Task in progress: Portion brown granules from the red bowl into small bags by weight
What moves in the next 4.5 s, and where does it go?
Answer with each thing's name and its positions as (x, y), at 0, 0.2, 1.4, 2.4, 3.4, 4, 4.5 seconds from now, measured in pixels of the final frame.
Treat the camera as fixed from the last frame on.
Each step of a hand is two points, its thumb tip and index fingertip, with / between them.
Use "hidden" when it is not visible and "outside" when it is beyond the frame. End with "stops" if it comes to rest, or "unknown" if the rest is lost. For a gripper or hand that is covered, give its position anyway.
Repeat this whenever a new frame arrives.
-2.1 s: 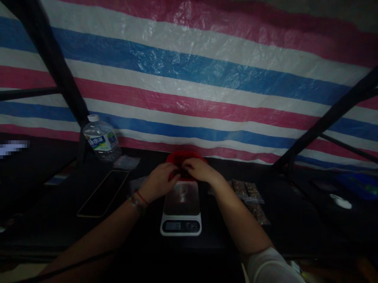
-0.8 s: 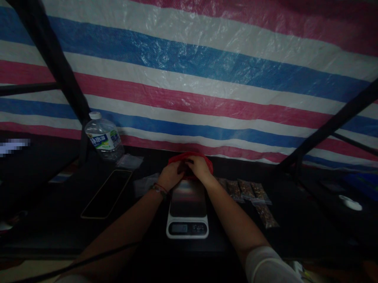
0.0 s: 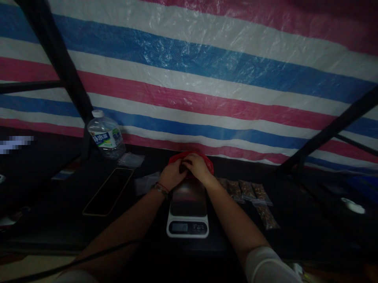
right hand: (185, 163)/(182, 162) (187, 160)/(182, 160) (187, 171)/(183, 171) (185, 163)/(180, 162) (190, 170)/(188, 168) (193, 171)/(190, 171) (192, 166)/(188, 166)

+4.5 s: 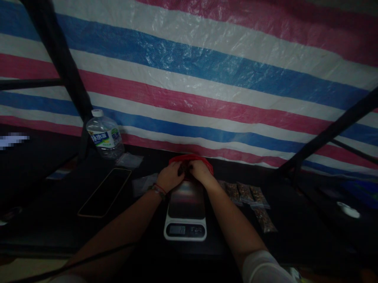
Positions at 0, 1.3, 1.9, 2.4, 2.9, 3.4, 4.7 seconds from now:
small clear bag of granules: (181, 169) (180, 168) (179, 167) (179, 167) (179, 166) (180, 167) (161, 186)
left hand: (184, 172)/(185, 164) (183, 171)/(184, 164) (181, 171)/(183, 162) (182, 171)/(183, 163) (181, 170)/(183, 165) (181, 172)/(183, 162) (163, 195)/(170, 178)
right hand: (190, 168)/(187, 168) (186, 164)/(182, 162) (186, 164)/(181, 164) (185, 165)/(183, 166) (187, 165)/(183, 163) (188, 164)/(183, 163) (191, 158)/(185, 157)

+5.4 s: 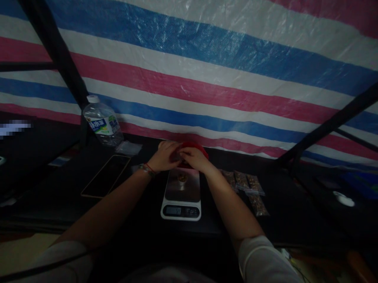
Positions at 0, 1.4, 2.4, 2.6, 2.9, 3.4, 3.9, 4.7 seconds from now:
small clear plastic cup: (182, 181) (185, 162) (182, 152) (181, 152) (181, 151) (185, 164) (184, 157) hidden
small clear bag of granules: (175, 156) (169, 155) (173, 156) (172, 156) (172, 155) (168, 152) (157, 147) (162, 153)
left hand: (180, 161)/(183, 145) (176, 160)/(174, 147) (180, 162)/(178, 149) (180, 161)/(178, 149) (178, 159)/(177, 148) (173, 154)/(170, 143) (167, 148)/(158, 138) (167, 153)/(165, 157)
right hand: (180, 154)/(176, 156) (186, 168)/(180, 160) (182, 157)/(177, 145) (182, 156)/(176, 146) (183, 156)/(177, 147) (186, 172)/(180, 165) (188, 161)/(180, 154) (181, 161)/(177, 158)

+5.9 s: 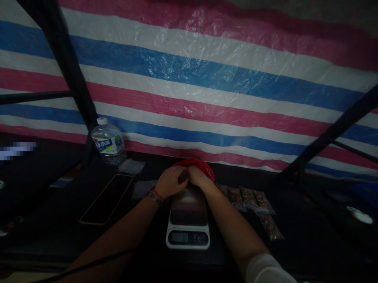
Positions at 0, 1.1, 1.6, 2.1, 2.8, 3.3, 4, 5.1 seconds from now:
small clear bag of granules: (182, 176) (182, 173) (179, 171) (176, 172) (180, 174) (179, 172) (180, 172) (168, 192)
left hand: (187, 179)/(188, 172) (186, 176)/(186, 172) (184, 173)/(181, 169) (179, 173)/(177, 169) (184, 176)/(183, 172) (182, 175)/(181, 172) (185, 175)/(184, 170) (168, 207)/(177, 188)
right hand: (185, 175)/(181, 177) (185, 173)/(179, 165) (190, 169)/(184, 169) (184, 178)/(179, 178) (187, 177)/(183, 176) (181, 171)/(177, 169) (189, 165)/(183, 165) (197, 172)/(191, 172)

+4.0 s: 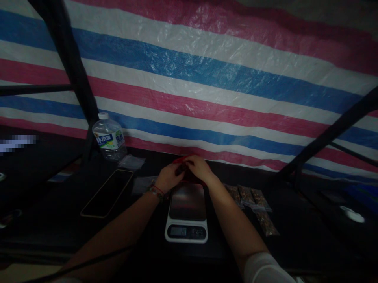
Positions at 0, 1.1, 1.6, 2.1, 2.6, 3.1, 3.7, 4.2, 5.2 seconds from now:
small clear bag of granules: (180, 169) (167, 188) (167, 178) (180, 170) (184, 175) (167, 166) (171, 170) stops
left hand: (184, 172)/(184, 167) (167, 203)/(176, 184) (171, 186)/(171, 178) (186, 174)/(188, 160) (189, 183)/(192, 164) (175, 169)/(172, 163) (178, 172)/(176, 167) stops
right hand: (189, 162)/(182, 162) (197, 170)/(191, 169) (203, 177)/(199, 180) (187, 170)/(182, 171) (185, 180)/(184, 177) (193, 169)/(186, 169) (192, 178)/(188, 178) (193, 180)/(188, 180) (203, 174)/(196, 175)

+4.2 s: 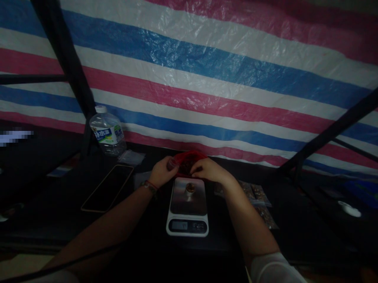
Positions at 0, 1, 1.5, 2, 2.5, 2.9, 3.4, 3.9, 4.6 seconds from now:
small clear bag of granules: (171, 164) (171, 165) (172, 165) (172, 163) (172, 164) (172, 164) (176, 167) (180, 172) (173, 164)
left hand: (178, 166)/(176, 162) (178, 167)/(176, 162) (179, 167)/(177, 162) (178, 167)/(175, 163) (178, 167)/(176, 162) (178, 167)/(176, 163) (181, 171)/(180, 165) (186, 180)/(187, 164) (179, 167)/(176, 159)
right hand: (193, 176)/(189, 176) (204, 169)/(197, 170) (213, 173)/(205, 174) (208, 172)/(206, 173) (194, 197)/(187, 187) (191, 191)/(188, 186) (187, 164)/(182, 166) (183, 173)/(178, 169) (194, 194)/(183, 180)

